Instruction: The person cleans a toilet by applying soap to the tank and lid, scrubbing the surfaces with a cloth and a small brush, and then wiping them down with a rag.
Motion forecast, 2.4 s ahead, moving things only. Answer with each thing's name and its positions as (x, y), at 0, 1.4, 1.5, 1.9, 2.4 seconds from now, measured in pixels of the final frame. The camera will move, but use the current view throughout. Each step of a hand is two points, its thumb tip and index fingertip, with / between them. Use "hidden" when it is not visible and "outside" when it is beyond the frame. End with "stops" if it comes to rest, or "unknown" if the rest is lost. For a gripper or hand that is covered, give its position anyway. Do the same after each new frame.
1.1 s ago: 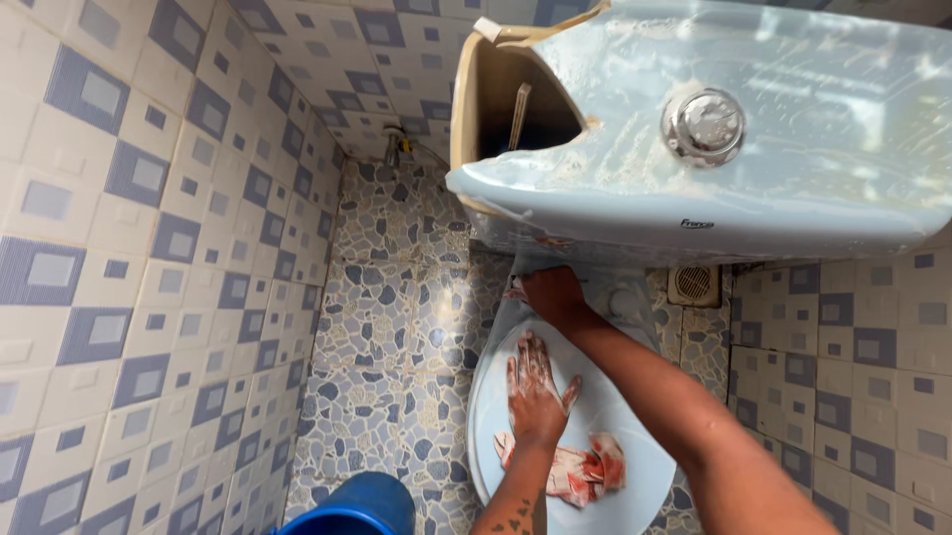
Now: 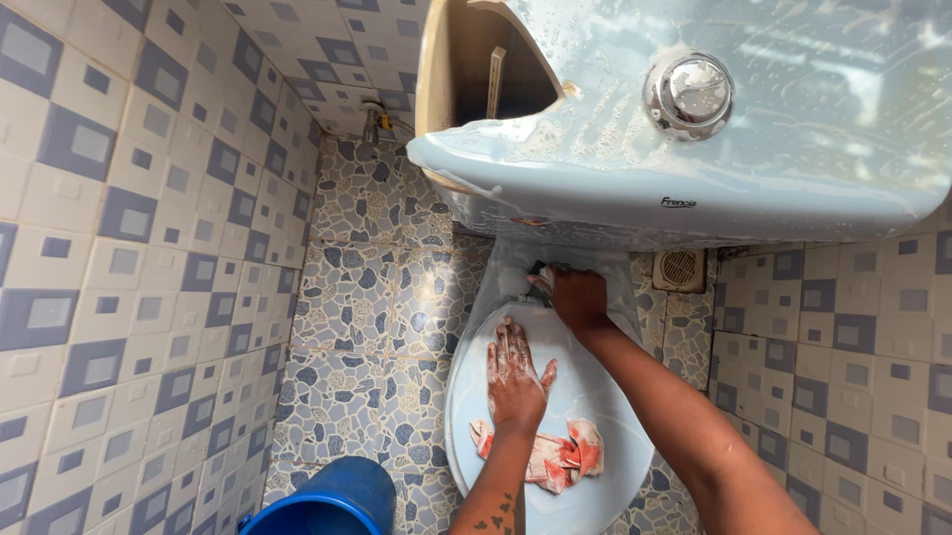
small green scrub brush: (540, 279) (546, 296) (511, 288) (540, 292) (608, 301)
right hand: (526, 277)/(555, 277) (526, 298)/(559, 294) (496, 295)/(529, 289) (521, 298)/(548, 294) (583, 302)/(605, 308)

